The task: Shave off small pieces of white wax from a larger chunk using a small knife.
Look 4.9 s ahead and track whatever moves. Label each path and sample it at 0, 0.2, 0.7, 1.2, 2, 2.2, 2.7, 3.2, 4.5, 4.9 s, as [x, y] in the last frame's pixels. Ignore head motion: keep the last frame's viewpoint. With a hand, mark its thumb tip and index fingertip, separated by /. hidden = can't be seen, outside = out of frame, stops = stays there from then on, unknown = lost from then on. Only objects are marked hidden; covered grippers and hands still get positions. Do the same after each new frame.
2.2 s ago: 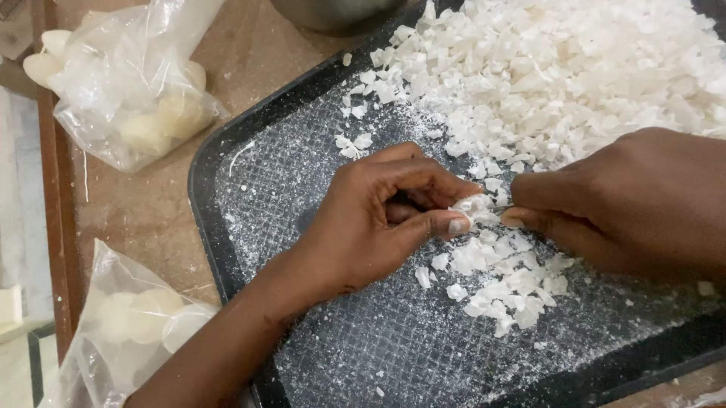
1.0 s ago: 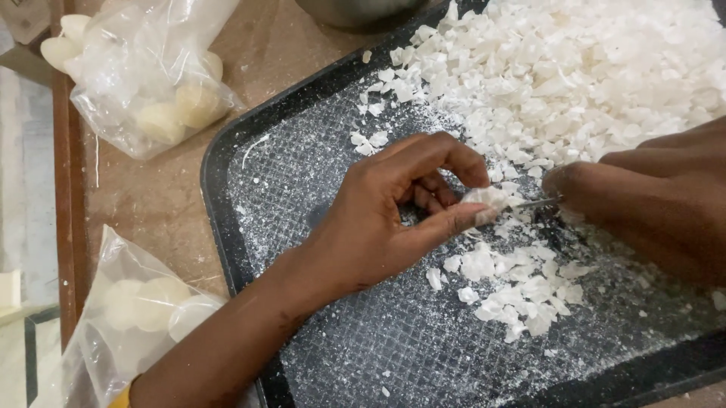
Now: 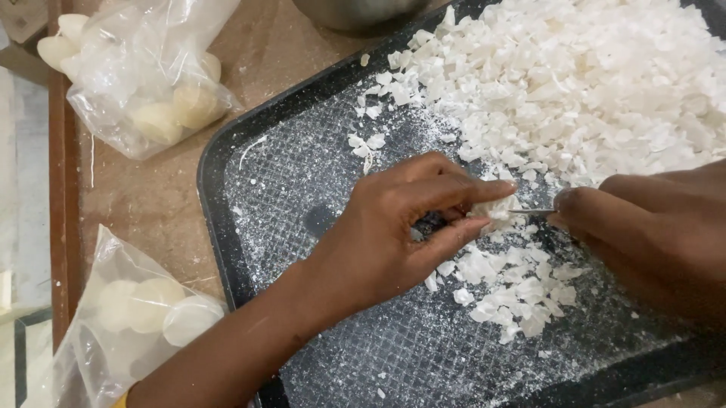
white wax chunk: [495, 207] [492, 208] [486, 215] [488, 219] [488, 225] [488, 223] [486, 217] [477, 216] [477, 225] [475, 230]
small metal knife: [535, 212] [529, 213] [518, 216] [524, 214] [558, 222] [549, 216] [543, 213] [518, 209] [551, 232] [554, 215]
left hand: [486, 231]/[509, 193] [487, 229]/[505, 194] [481, 229]/[497, 197] [475, 234]/[501, 202] [477, 238]/[495, 204] [478, 241]/[492, 205] [472, 236]/[478, 212] [469, 233]/[474, 215] [457, 237]/[476, 208] [459, 243]/[478, 212]
right hand: [578, 244]/[558, 212] [569, 254]/[550, 215] [571, 260]/[537, 221] [560, 242]/[538, 218] [580, 247]/[577, 235] [558, 244]/[564, 234] [555, 241]/[568, 238] [548, 242]/[551, 232] [591, 254]/[594, 238] [585, 250]/[572, 222]

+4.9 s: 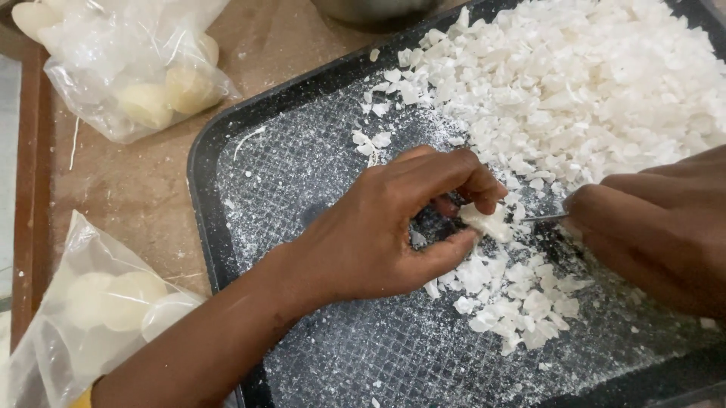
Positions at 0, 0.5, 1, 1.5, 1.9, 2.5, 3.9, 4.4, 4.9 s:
white wax chunk: [485, 221] [492, 224] [447, 193] [435, 183] [426, 174] [401, 156] [413, 160] [417, 164] [436, 166]
small metal knife: [548, 218] [548, 176] [592, 103] [604, 400] [572, 173] [555, 174] [470, 252] [462, 280] [506, 285]
small heap of white wax shavings: [514, 297] [514, 297] [514, 297] [514, 297] [548, 156] [531, 153] hidden hidden hidden
left hand: [468, 235]/[490, 204] [503, 272]/[507, 195] [466, 198]/[470, 169] [458, 192]/[459, 160] [449, 170]/[447, 158] [437, 152]/[435, 142] [432, 165]/[430, 153] [454, 161]/[451, 153] [471, 167]/[467, 160]
right hand: [577, 252]/[564, 225] [596, 209]/[535, 140] [655, 141]/[607, 90] outside [619, 218]/[631, 200] [616, 223]/[619, 204] [590, 351]/[508, 300] [586, 332]/[502, 304] [637, 319]/[551, 293]

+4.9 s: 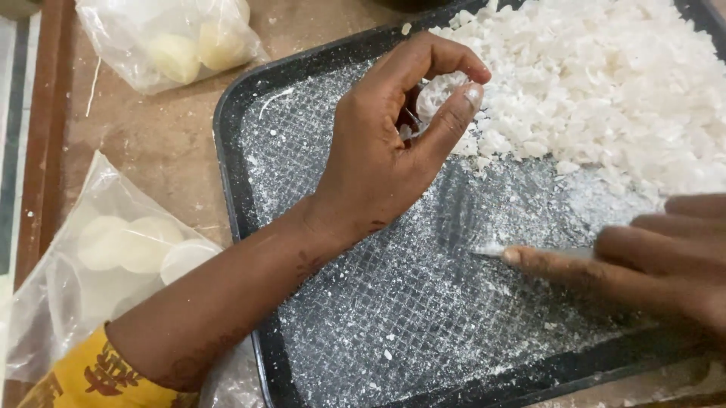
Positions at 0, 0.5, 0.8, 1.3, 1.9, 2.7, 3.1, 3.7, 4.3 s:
white wax chunk: [442, 99] [441, 106] [435, 101] [454, 96] [487, 142] [526, 185] [527, 181] [514, 183] [513, 188]
small metal knife: [491, 250] [506, 216] [516, 214] [539, 110] [569, 128] [507, 200] [495, 224] [506, 222] [554, 222]
left hand: [473, 98]/[469, 94] [475, 102]/[474, 98] [468, 98]/[468, 95] [477, 98]/[484, 84] [499, 149]/[538, 117] [517, 201]/[521, 173] [513, 196]/[519, 173] [508, 192]/[513, 175] [503, 192]/[512, 174]
right hand: [606, 280]/[532, 254] [619, 256]/[544, 231] [615, 265]/[554, 235] [607, 152]/[562, 113] [620, 150]/[583, 118] [589, 211]/[524, 199] [579, 239]/[522, 229] [586, 281]/[532, 236] [582, 258]/[524, 236]

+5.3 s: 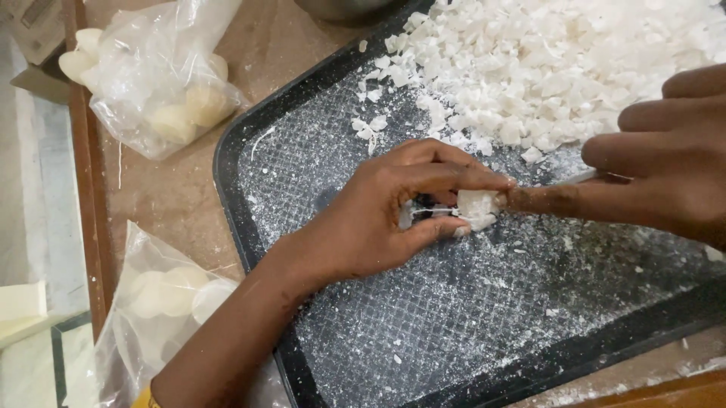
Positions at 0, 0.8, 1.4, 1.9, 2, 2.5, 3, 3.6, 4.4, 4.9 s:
white wax chunk: [478, 207] [488, 209] [486, 202] [485, 206] [484, 205] [480, 200] [457, 189] [454, 196] [452, 197] [451, 190]
small metal knife: [573, 179] [518, 206] [506, 201] [509, 209] [511, 211] [524, 196] [505, 195] [505, 203] [493, 203] [532, 139]
left hand: [468, 237]/[508, 186] [475, 228]/[506, 189] [467, 232]/[503, 182] [468, 232]/[497, 190] [470, 229]/[496, 190] [474, 223]/[484, 186] [468, 214]/[475, 170] [472, 230]/[479, 189] [473, 233]/[479, 193] [458, 214]/[466, 164]
right hand: [596, 193]/[513, 205] [620, 186]/[539, 205] [596, 191]/[534, 190] [603, 210]/[544, 209] [606, 213]/[548, 211] [612, 179]/[544, 192] [602, 199]/[531, 189] [611, 225]/[531, 217] [596, 237]/[519, 210] [617, 198]/[562, 171]

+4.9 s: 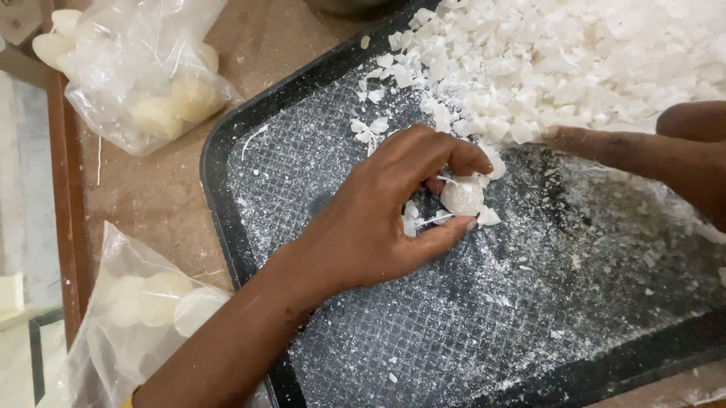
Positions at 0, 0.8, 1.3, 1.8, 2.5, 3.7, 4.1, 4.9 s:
white wax chunk: [462, 197] [463, 200] [462, 204] [461, 204] [461, 206] [458, 213] stops
small metal knife: [538, 142] [503, 166] [492, 166] [491, 160] [489, 161] [513, 177] [514, 183] [497, 180]
left hand: [469, 222]/[479, 171] [481, 229]/[486, 179] [480, 230]/[488, 184] [481, 230]/[485, 189] [476, 230]/[485, 189] [477, 231]/[498, 201] [473, 234]/[497, 199] [473, 231]/[484, 201]
right hand: [621, 205]/[566, 176] [595, 208]/[532, 158] [597, 204]/[537, 164] [597, 197]/[521, 158] [601, 201]/[515, 165] [598, 212]/[558, 174] [609, 228]/[545, 179] [611, 229]/[525, 190]

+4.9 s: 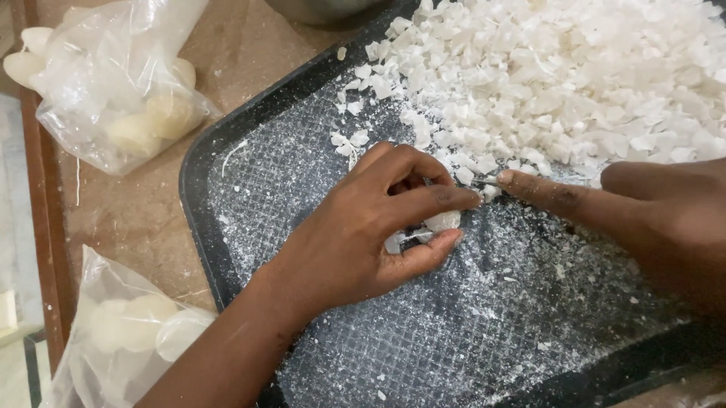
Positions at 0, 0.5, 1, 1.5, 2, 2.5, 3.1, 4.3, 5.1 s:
white wax chunk: [442, 219] [449, 219] [459, 224] [469, 222] [475, 227] [473, 228] [476, 225] [470, 226] [474, 210]
small metal knife: [489, 180] [496, 200] [481, 215] [494, 220] [503, 216] [498, 227] [496, 218] [481, 215] [505, 204]
left hand: [462, 239]/[473, 207] [464, 244]/[450, 205] [465, 251]/[462, 222] [462, 242]/[465, 207] [463, 256]/[472, 230] [483, 261]/[476, 228] [482, 254]/[475, 228] [474, 250]/[473, 228] [459, 226]/[478, 193]
right hand: [605, 228]/[518, 191] [599, 237]/[523, 199] [602, 249]/[527, 211] [595, 246]/[529, 207] [610, 255]/[553, 216] [604, 255]/[542, 209] [592, 241]/[518, 212] [599, 247]/[505, 221] [576, 232]/[510, 201]

